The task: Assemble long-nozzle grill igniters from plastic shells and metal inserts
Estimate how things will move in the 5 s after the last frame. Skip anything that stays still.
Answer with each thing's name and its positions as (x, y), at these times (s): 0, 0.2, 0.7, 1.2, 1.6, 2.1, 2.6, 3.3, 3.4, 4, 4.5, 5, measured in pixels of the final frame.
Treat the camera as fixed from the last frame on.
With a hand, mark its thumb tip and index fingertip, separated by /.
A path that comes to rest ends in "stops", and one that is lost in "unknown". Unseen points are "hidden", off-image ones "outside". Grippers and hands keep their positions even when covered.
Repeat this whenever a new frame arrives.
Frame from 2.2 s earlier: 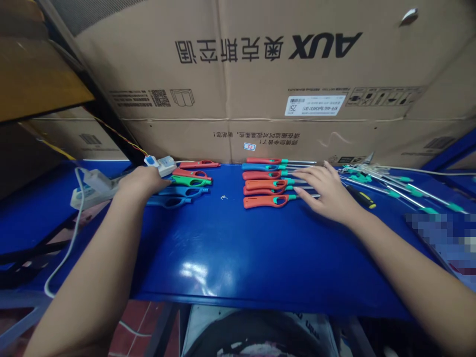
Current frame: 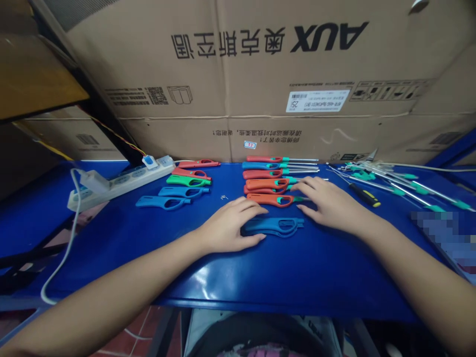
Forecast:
blue igniter shell half: (272, 225) (274, 224) (274, 224) (274, 224) (273, 222) (277, 207) (289, 248) (277, 243) (277, 241) (281, 241) (278, 237) (276, 236)
blue igniter shell half: (272, 229) (274, 228) (274, 228) (274, 228) (273, 228) (275, 221) (274, 219) (278, 218) (278, 218) (287, 216) stops
left hand: (264, 236)/(271, 214) (260, 220)/(266, 205) (259, 211)/(261, 191) (257, 209)/(255, 185) (264, 228)/(259, 214) (262, 225)/(267, 202) (262, 225)/(263, 213) (273, 261)/(272, 235) (270, 253)/(271, 235) (261, 234)/(272, 227) (257, 232)/(270, 229) (253, 231)/(269, 229)
right hand: (299, 203)/(291, 193) (302, 198)/(299, 197) (296, 194)/(286, 180) (288, 199)/(274, 186) (284, 237)/(282, 219) (296, 200)/(297, 202) (297, 235)/(307, 237) (293, 230)/(290, 229) (293, 231)/(292, 230) (372, 176)/(370, 172) (368, 184)/(365, 177) (368, 168)/(368, 166)

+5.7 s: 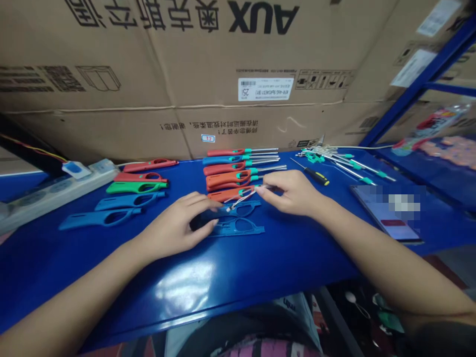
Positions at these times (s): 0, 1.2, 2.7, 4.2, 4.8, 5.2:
metal nozzle tube with green tip and wires: (249, 194) (258, 231) (251, 235) (245, 232) stops
left hand: (217, 220)/(223, 212) (224, 225)/(232, 221) (229, 228)/(236, 225) (225, 227)/(230, 225) (227, 228)/(228, 229) (228, 230)/(228, 231)
right hand: (257, 190)/(276, 197) (268, 234)/(271, 235) (274, 231)/(265, 239) (254, 235)/(254, 233) (249, 239)/(257, 235) (249, 238)/(258, 234)

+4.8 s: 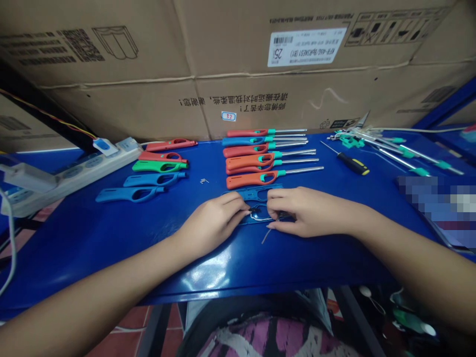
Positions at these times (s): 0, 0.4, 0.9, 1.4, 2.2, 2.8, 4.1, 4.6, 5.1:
blue igniter shell half: (251, 215) (253, 216) (256, 214) (256, 216) (260, 214) (257, 211) (264, 217) stops
metal nozzle tube with green tip and wires: (266, 220) (267, 220) (264, 221) (268, 219) (276, 217) (274, 217) (311, 215) stops
small green plastic trigger: hidden hidden hidden hidden hidden hidden (352, 136) (290, 197) (278, 205)
left hand: (248, 214)/(248, 214) (249, 215)/(248, 216) (251, 228)/(250, 216) (250, 223)/(259, 207) (251, 224)/(261, 213) (246, 225)/(265, 221) (244, 229)/(262, 222) (255, 225)/(260, 216) (254, 225)/(260, 213)
right hand: (271, 227)/(279, 223) (271, 226)/(281, 222) (269, 223)/(280, 220) (268, 211)/(270, 211) (281, 222)/(279, 221) (279, 222)/(282, 225) (357, 143)/(355, 145) (305, 202)/(307, 203) (293, 209)/(293, 213)

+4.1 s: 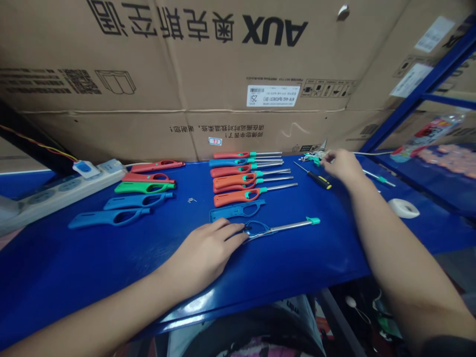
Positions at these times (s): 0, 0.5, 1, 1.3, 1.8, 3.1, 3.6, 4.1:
blue igniter shell half: (250, 231) (249, 231) (247, 231) (241, 234) (240, 234) (235, 235) (240, 235) (246, 231)
metal nozzle tube with green tip and wires: (290, 226) (290, 226) (290, 226) (290, 226) (290, 226) (255, 236) (254, 236) (285, 218)
small green plastic trigger: (317, 159) (272, 212) (262, 219) (254, 226) (252, 226) (247, 230) stops
left hand: (232, 244)/(249, 237) (242, 240)/(246, 231) (242, 240)/(247, 228) (242, 241)/(245, 230) (241, 242)/(244, 230) (242, 241)/(244, 229) (242, 242)/(249, 227) (240, 243)/(249, 228)
right hand: (321, 164)/(320, 165) (284, 214)/(287, 216) (275, 222)/(275, 225) (267, 226)/(268, 231) (266, 226)/(266, 231) (262, 229)/(263, 234) (260, 231)/(260, 235) (312, 160)/(310, 150)

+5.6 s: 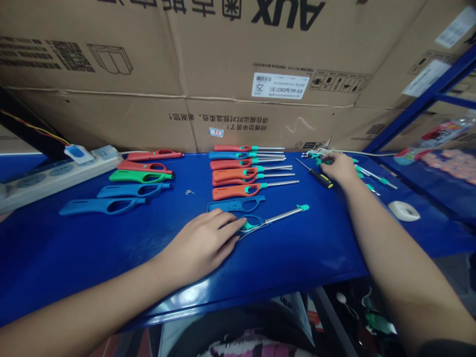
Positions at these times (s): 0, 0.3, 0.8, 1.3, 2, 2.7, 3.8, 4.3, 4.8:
blue igniter shell half: (245, 226) (247, 226) (246, 226) (246, 224) (246, 225) (231, 227) stops
small gas tank insert with white valve: hidden hidden hidden hidden (328, 149) (240, 192) (228, 215) (231, 215) (233, 217)
left hand: (235, 236)/(247, 223) (235, 236)/(247, 223) (235, 235)/(247, 224) (234, 235)/(248, 225) (234, 235)/(247, 224) (239, 219)/(243, 200) (235, 213)/(236, 215) (236, 214)/(239, 218) (238, 216)/(242, 220)
right hand: (324, 164)/(321, 159) (326, 164)/(330, 153) (324, 152)/(328, 148) (320, 156)/(322, 152) (323, 155)/(324, 151) (252, 198)/(253, 211) (242, 224)/(247, 215) (242, 219)/(246, 217) (243, 219)/(245, 216)

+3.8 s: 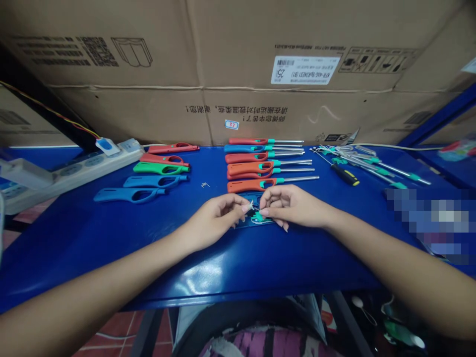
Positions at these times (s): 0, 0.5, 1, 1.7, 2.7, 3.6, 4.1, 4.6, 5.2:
small gas tank insert with white valve: (244, 208) (247, 208) (249, 211) (250, 211) (250, 212) (249, 209) (249, 210) (249, 209) (235, 223)
left hand: (251, 207)/(251, 209) (252, 208)/(255, 213) (254, 210)/(258, 215) (254, 211)/(257, 216) (253, 214)/(259, 218) (255, 209)/(252, 218) (253, 209)/(253, 219) (255, 213)/(253, 210) (240, 229)/(241, 223)
right hand: (258, 218)/(263, 210) (259, 213)/(262, 211) (260, 214)/(261, 211) (261, 213)/(261, 213) (257, 214)/(261, 215) (256, 207)/(262, 208) (255, 213)/(262, 211) (257, 208)/(262, 208) (261, 195)/(259, 197)

